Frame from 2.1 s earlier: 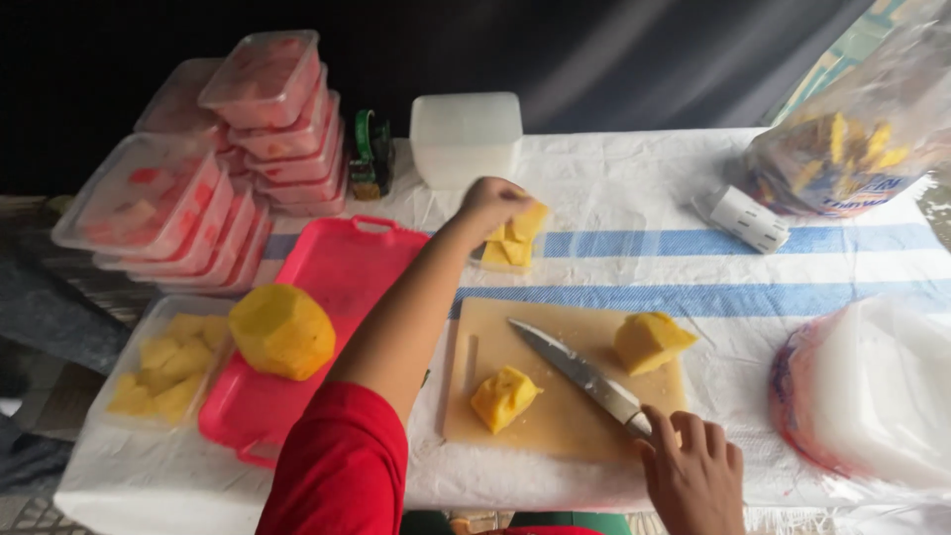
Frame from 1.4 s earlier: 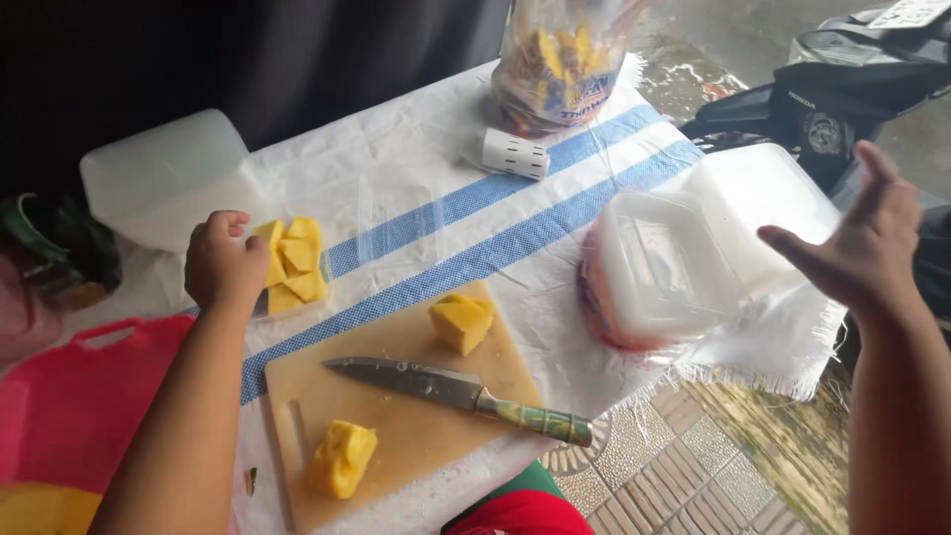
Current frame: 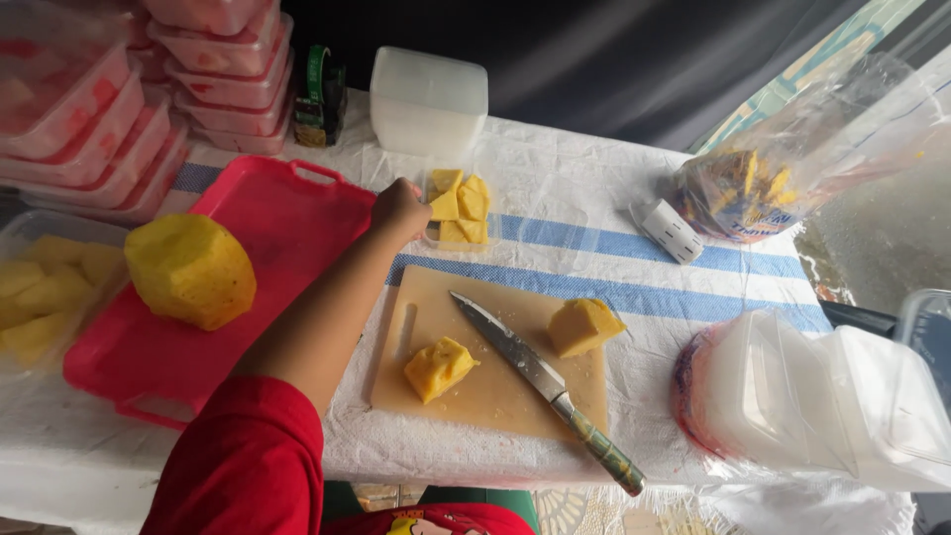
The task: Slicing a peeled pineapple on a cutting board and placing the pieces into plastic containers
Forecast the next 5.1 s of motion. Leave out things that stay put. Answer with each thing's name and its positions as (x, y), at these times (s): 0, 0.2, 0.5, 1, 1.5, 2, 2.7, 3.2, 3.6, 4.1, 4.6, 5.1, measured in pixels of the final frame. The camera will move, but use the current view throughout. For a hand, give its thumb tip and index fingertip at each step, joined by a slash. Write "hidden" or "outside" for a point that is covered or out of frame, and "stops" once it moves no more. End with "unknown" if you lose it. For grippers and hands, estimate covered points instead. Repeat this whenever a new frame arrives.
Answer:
clear plastic container: (458, 210) (457, 210) (459, 211) (455, 212) (455, 207) (446, 207) (451, 212) (446, 217) (449, 212) (490, 174) (474, 344) (425, 485)
clear plastic lid: hidden (936, 319) (501, 170) (457, 204) (457, 203) (449, 204) (453, 207) (448, 213) (451, 209) (495, 169) (482, 333) (436, 468)
left hand: (425, 208)/(417, 199) (421, 204)/(418, 200) (393, 148)/(391, 162) (421, 200)/(421, 193) (417, 207)/(417, 186) (418, 217)/(419, 193) (420, 215)/(416, 194) (430, 220)/(421, 193) (427, 227)/(416, 195) (438, 194)/(416, 146) (406, 231)/(408, 276) (354, 358)/(360, 382)

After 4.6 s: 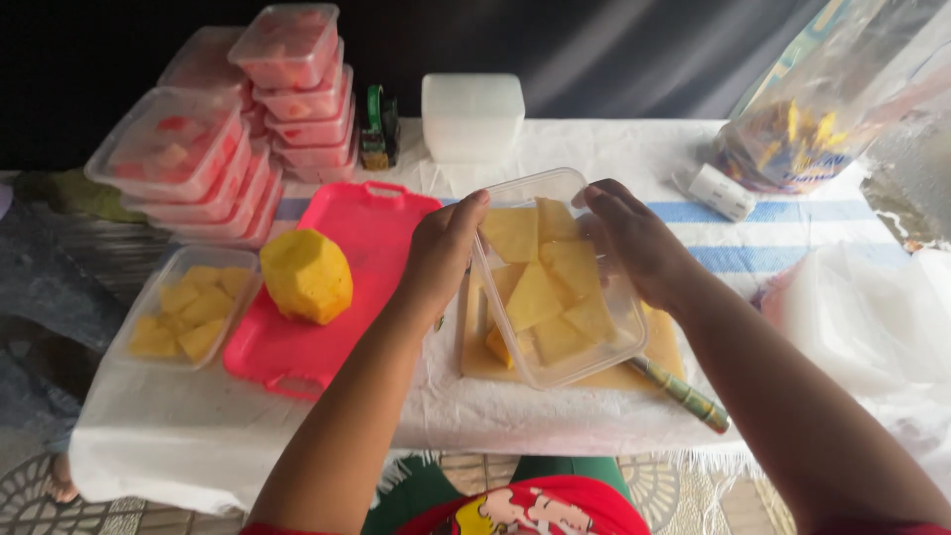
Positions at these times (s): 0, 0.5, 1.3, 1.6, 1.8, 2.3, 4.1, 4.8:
clear plastic container: (553, 282) (533, 391) (531, 419) (527, 428) (545, 423) (579, 372) (148, 299) (192, 283)
clear plastic lid: (557, 276) (537, 388) (535, 420) (531, 428) (550, 423) (582, 372) (146, 294) (190, 279)
left hand: (484, 194)/(487, 238) (459, 297)/(464, 323) (458, 329)/(464, 361) (462, 335)/(476, 361) (463, 341)/(462, 375) (507, 420)/(509, 445) (71, 326)/(102, 352) unknown
right hand: (590, 184)/(576, 198) (561, 273)/(528, 297) (585, 376)/(527, 384) (581, 395)/(529, 402) (607, 425)/(575, 406) (625, 402)/(599, 369) unknown

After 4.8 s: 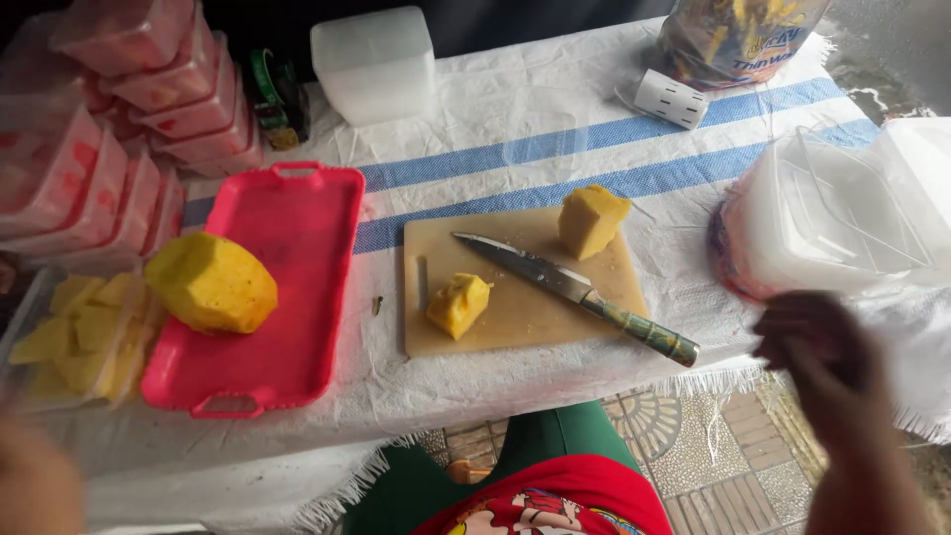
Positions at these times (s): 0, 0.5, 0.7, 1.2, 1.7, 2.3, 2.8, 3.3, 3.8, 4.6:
kitchen knife with green handle: (572, 288) (582, 308) (600, 320) (597, 314) (590, 309) (593, 316) (600, 313) (593, 314) (609, 309) (594, 319)
clear plastic container: (545, 131) (545, 131) (537, 135) (482, 145) stops
small peeled pineapple chunk: (459, 303) (459, 303) (459, 303) (459, 303) (466, 299) (482, 305) (475, 271) (473, 268) (511, 270) (502, 291)
right hand: (764, 330)/(767, 309) (644, 370)/(636, 338) (667, 379)/(658, 342) (670, 382)/(663, 349) (653, 376)/(644, 353) (661, 391)/(650, 361) (667, 389)/(655, 361) (661, 387)/(650, 361) (674, 389)/(663, 359) (651, 395)/(640, 369)

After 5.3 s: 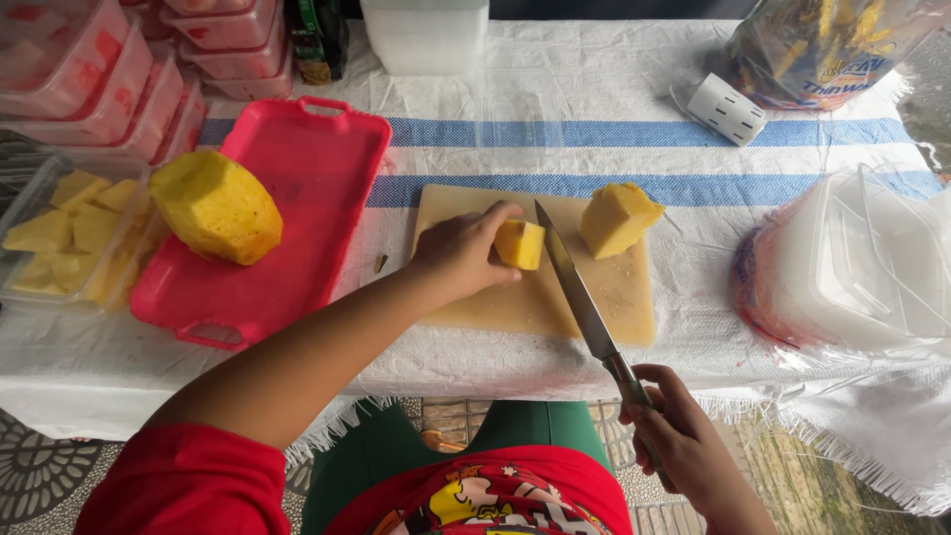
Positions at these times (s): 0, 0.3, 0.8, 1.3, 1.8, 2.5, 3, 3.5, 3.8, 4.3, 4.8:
kitchen knife with green handle: (594, 327) (594, 327) (591, 316) (570, 289) (547, 280) (545, 276) (539, 283) (530, 280) (527, 257) (534, 279) (519, 281)
small peeled pineapple chunk: (519, 244) (520, 245) (491, 226) (486, 245) (490, 258) (488, 260) (487, 254) stops
left hand: (520, 284)/(515, 211) (517, 275)/(535, 210) (499, 219)/(490, 211) (488, 239)/(476, 223) (496, 271)/(481, 237) (489, 277)/(473, 245) (490, 275)/(472, 242) (490, 275)/(470, 244) stops
right hand: (636, 409)/(627, 382) (633, 405)/(624, 380) (631, 404)/(627, 377) (605, 361)/(610, 350) (586, 342)/(604, 339) (590, 326)/(604, 324) (540, 311)/(560, 309) (557, 329)/(575, 323) (567, 309)/(579, 305) (573, 341)/(594, 337) (560, 337)/(570, 343)

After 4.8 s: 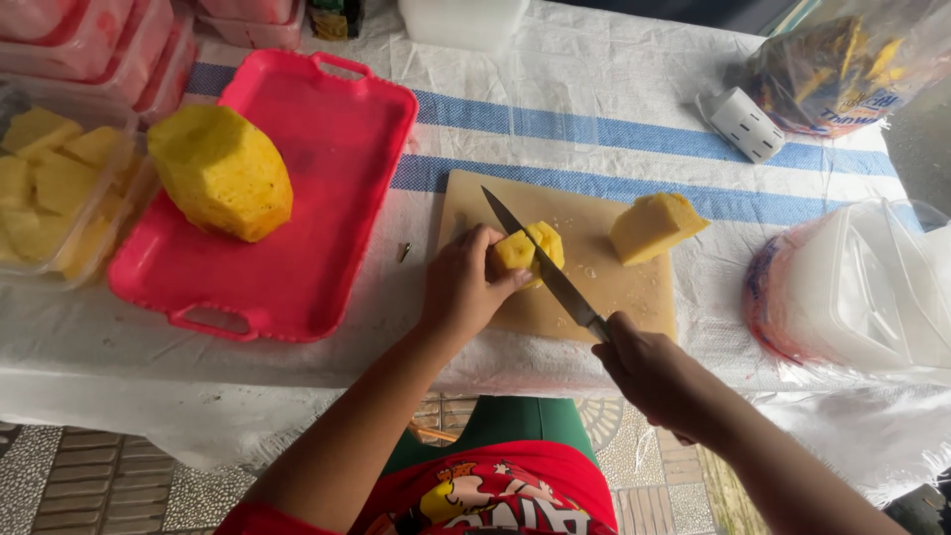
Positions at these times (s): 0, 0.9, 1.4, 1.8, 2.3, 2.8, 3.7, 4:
kitchen knife with green handle: (562, 287) (544, 273) (547, 252) (549, 277) (523, 264) (520, 260) (617, 292) (619, 296)
small peeled pineapple chunk: (528, 251) (527, 252) (528, 257) (529, 253) (526, 254) (531, 252) (558, 252) hidden
left hand: (526, 276)/(503, 244) (528, 281)/(519, 212) (526, 283)/(501, 217) (524, 283)/(492, 246) (516, 284)/(491, 248) (517, 277)/(489, 250) (525, 274)/(590, 259) (516, 277)/(550, 273)
right hand: (603, 348)/(611, 354) (572, 310)/(583, 317) (580, 314)/(592, 309) (594, 345)/(604, 342) (555, 319)/(569, 318) (541, 308)/(556, 313) (627, 356)/(649, 352) (625, 355)/(642, 352)

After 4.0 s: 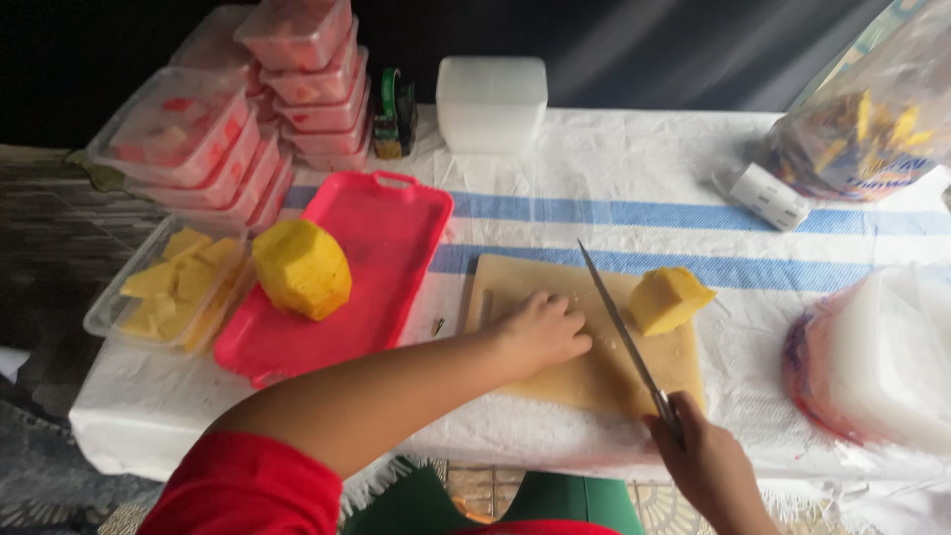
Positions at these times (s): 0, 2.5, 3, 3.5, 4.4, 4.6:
kitchen knife with green handle: (639, 364) (639, 356) (640, 358) (805, 384) (724, 379) (725, 382)
peeled pineapple wedge: (669, 299) (669, 299) (669, 299) (687, 291) (543, 307) (574, 313)
left hand: (538, 347)/(571, 343) (561, 176)/(560, 159) (568, 199)/(579, 169) (689, 319)/(689, 267) (552, 318)/(556, 268) (571, 332)/(579, 266)
right hand: (649, 424)/(669, 422) (647, 413)/(661, 420) (651, 420)/(661, 417) (766, 462)/(782, 497) (709, 460)/(710, 476) (708, 460)/(709, 479)

